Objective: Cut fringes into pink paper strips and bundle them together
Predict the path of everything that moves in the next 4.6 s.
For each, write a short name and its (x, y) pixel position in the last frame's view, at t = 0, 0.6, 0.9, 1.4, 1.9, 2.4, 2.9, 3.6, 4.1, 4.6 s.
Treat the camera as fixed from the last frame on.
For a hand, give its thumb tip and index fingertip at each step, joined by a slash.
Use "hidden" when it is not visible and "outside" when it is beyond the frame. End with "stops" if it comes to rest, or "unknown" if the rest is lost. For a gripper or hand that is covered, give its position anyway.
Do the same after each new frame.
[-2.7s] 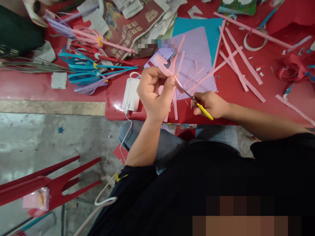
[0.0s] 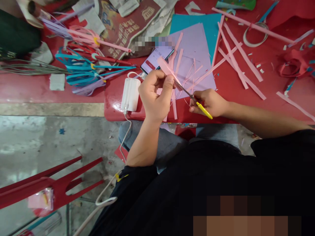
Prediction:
folded pink paper strip: (168, 69) (167, 70) (167, 70) (167, 71) (167, 73) (168, 74) (168, 76) (166, 70) (167, 70) (170, 72)
left hand: (175, 75)/(170, 83) (174, 76)/(171, 84) (174, 77)/(173, 84) (173, 79)/(175, 83) (177, 81)/(179, 83) (177, 80)/(179, 83) (175, 82)/(179, 83) (174, 77)/(172, 87) (174, 79)/(172, 87) (176, 81)/(173, 89)

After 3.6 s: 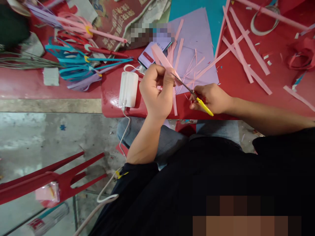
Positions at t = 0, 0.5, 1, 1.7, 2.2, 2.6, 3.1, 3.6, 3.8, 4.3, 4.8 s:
folded pink paper strip: (164, 61) (166, 61) (169, 63) (170, 65) (170, 69) (169, 66) (169, 63) (170, 63) (170, 63) stops
left hand: (174, 69)/(171, 81) (174, 71)/(171, 81) (176, 73)/(173, 83) (177, 74)/(180, 85) (181, 82)/(185, 85) (176, 76)/(182, 83) (175, 72)/(177, 87) (177, 73)/(178, 87) (177, 73)/(178, 87) (177, 73)/(179, 87) (180, 76)/(179, 86)

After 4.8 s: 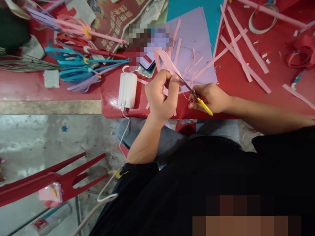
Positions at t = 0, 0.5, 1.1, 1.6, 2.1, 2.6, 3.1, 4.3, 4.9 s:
left hand: (177, 76)/(176, 87) (180, 77)/(180, 90) (181, 78)/(179, 90) (181, 79)/(180, 89) (182, 78)/(180, 88) (184, 83)/(180, 90) (185, 84)/(180, 88) stops

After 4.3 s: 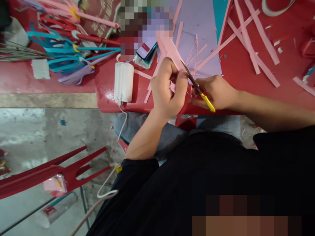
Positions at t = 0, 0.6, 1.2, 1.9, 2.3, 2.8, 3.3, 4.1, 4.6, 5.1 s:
folded pink paper strip: (172, 52) (174, 55) (174, 55) (174, 54) (175, 56) (173, 53) (174, 52) (169, 49) (168, 49) (166, 48)
left hand: (187, 74)/(180, 81) (189, 76)/(182, 81) (188, 73)/(183, 81) (190, 77)/(186, 77) (187, 75)/(185, 76) (186, 77)/(184, 77) (191, 71)/(186, 81) (185, 62)/(182, 79) (185, 64)/(181, 79) (183, 61)/(181, 79)
right hand: (187, 106)/(193, 96) (187, 106)/(196, 96) (187, 106)/(195, 96) (187, 106)/(194, 95) (187, 105)/(194, 94) (187, 104)/(191, 95) (190, 107)/(196, 100) (196, 103)/(200, 101) (198, 102)/(201, 102) (196, 104)/(203, 99)

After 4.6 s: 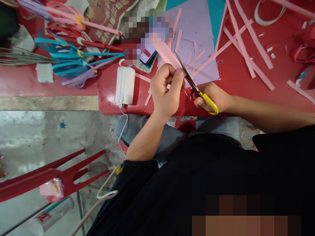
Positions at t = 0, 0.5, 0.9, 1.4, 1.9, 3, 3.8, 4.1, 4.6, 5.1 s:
folded pink paper strip: (168, 56) (166, 55) (164, 56) (166, 56) (166, 56) (172, 60) (179, 59) stops
left hand: (184, 68)/(180, 83) (182, 66)/(180, 82) (183, 67)/(181, 81) (184, 70)/(180, 81) (185, 69)/(182, 82) (191, 76)/(185, 84) (200, 83)/(192, 83) stops
right hand: (197, 104)/(200, 104) (194, 106)/(201, 102) (196, 103)/(200, 104) (195, 105)/(199, 104) (189, 106)/(201, 102) (184, 104)/(198, 102) (187, 101)/(193, 101) (186, 100)/(193, 100) (187, 100)/(193, 100) (190, 100)/(194, 100)

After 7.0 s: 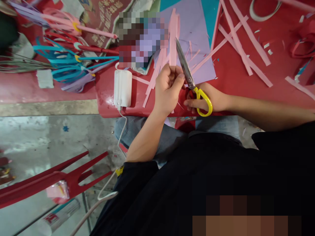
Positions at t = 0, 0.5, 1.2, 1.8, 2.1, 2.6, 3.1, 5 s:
folded pink paper strip: (173, 49) (164, 47) (162, 55) (167, 55) (168, 56) (169, 58) (170, 56) hidden
left hand: (183, 74)/(183, 73) (169, 61)/(170, 66) (172, 63)/(172, 74) (181, 65)/(175, 79) (182, 67)/(174, 80) (183, 70)/(177, 83) (184, 69)/(179, 82) unknown
right hand: (182, 105)/(192, 109) (182, 107)/(192, 103) (186, 110)/(193, 109) (194, 104)/(192, 107) (194, 102)/(192, 108) (193, 100)/(192, 106) (193, 99)/(193, 108) (189, 102)/(191, 110)

